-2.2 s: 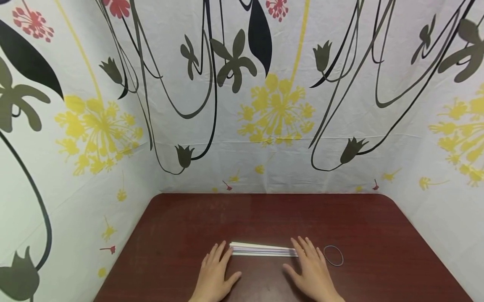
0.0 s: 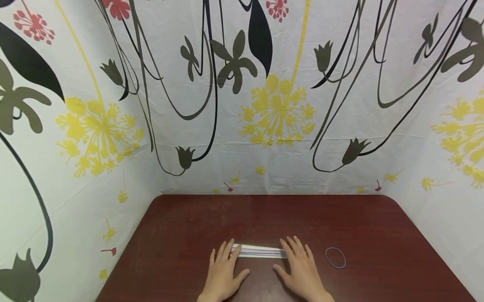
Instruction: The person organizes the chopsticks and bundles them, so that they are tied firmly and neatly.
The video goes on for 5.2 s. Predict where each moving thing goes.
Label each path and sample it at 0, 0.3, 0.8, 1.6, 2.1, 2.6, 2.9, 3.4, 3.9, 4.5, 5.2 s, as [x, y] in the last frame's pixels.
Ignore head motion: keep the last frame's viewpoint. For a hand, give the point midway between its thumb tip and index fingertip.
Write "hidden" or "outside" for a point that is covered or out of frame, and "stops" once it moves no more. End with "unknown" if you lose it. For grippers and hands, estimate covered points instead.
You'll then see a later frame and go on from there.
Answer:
left hand: [249, 258] [251, 257] [252, 251] [254, 250] [253, 248] stops

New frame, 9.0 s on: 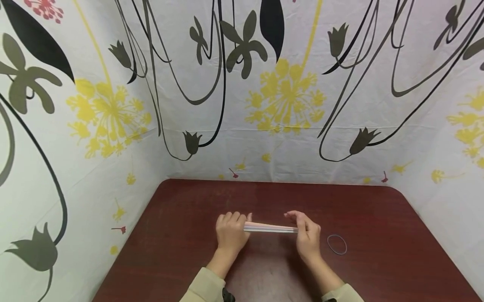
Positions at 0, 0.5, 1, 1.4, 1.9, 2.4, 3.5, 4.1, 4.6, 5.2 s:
bunch of pastel chopsticks: [265, 228] [264, 228] [262, 230] [263, 232] [264, 233] [263, 233] [264, 231] [262, 222] [260, 221] [258, 221]
blue elastic band: [337, 244] [337, 244] [337, 244] [337, 244] [332, 239] hidden [307, 219] [296, 224] [292, 226] [292, 231]
left hand: [250, 218] [246, 220] [243, 222] [244, 223] [245, 225] [244, 226] [246, 223] [244, 216] stops
right hand: [299, 214] [316, 215] [325, 226] [330, 243] [334, 246] [332, 239] [316, 223] [304, 234] [300, 240] [300, 242]

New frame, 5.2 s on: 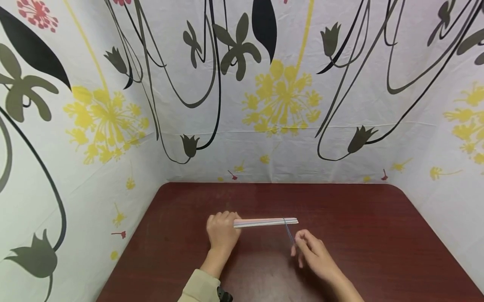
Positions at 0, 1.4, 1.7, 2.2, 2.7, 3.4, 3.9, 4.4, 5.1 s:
bunch of pastel chopsticks: [256, 222] [261, 225] [262, 226] [263, 229] [263, 231] [261, 229] [257, 223] stops
right hand: [298, 242] [290, 238] [296, 236] [305, 234] [305, 232] [299, 235] [296, 239] [279, 249] [301, 236]

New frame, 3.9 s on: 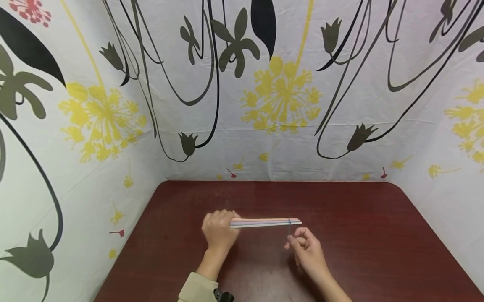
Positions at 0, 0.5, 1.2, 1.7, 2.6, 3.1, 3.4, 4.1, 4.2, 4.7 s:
bunch of pastel chopsticks: [256, 222] [255, 220] [255, 220] [256, 221] [258, 228] [258, 232] [257, 234] [255, 231] stops
blue elastic band: [290, 226] [285, 225] [292, 223] [290, 221] [295, 228] [295, 234] [292, 236] [289, 233] stops
right hand: [295, 238] [278, 249] [301, 236] [293, 229] [303, 228] [297, 229] [292, 236] [299, 233] stops

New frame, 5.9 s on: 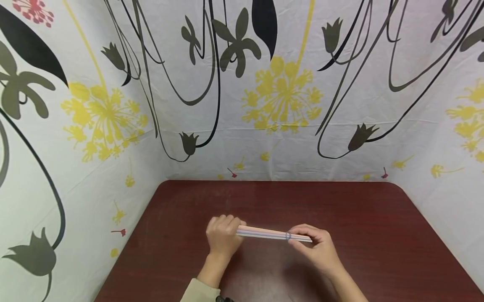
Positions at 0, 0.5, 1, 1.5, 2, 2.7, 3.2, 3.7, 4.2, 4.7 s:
bunch of pastel chopsticks: [262, 233] [261, 233] [265, 236] [264, 236] [265, 237] [269, 239] [272, 241] [266, 238] stops
blue elastic band: [288, 237] [284, 235] [284, 238] [282, 239] [279, 239] [282, 241] [277, 242] [274, 239] [275, 239] [270, 237]
left hand: [242, 224] [241, 224] [242, 227] [241, 229] [244, 228] [248, 230] [251, 231] [245, 229] stops
right hand: [294, 238] [294, 237] [287, 240] [288, 241] [286, 242] [285, 241] [277, 242] [282, 243] [275, 240] [275, 237]

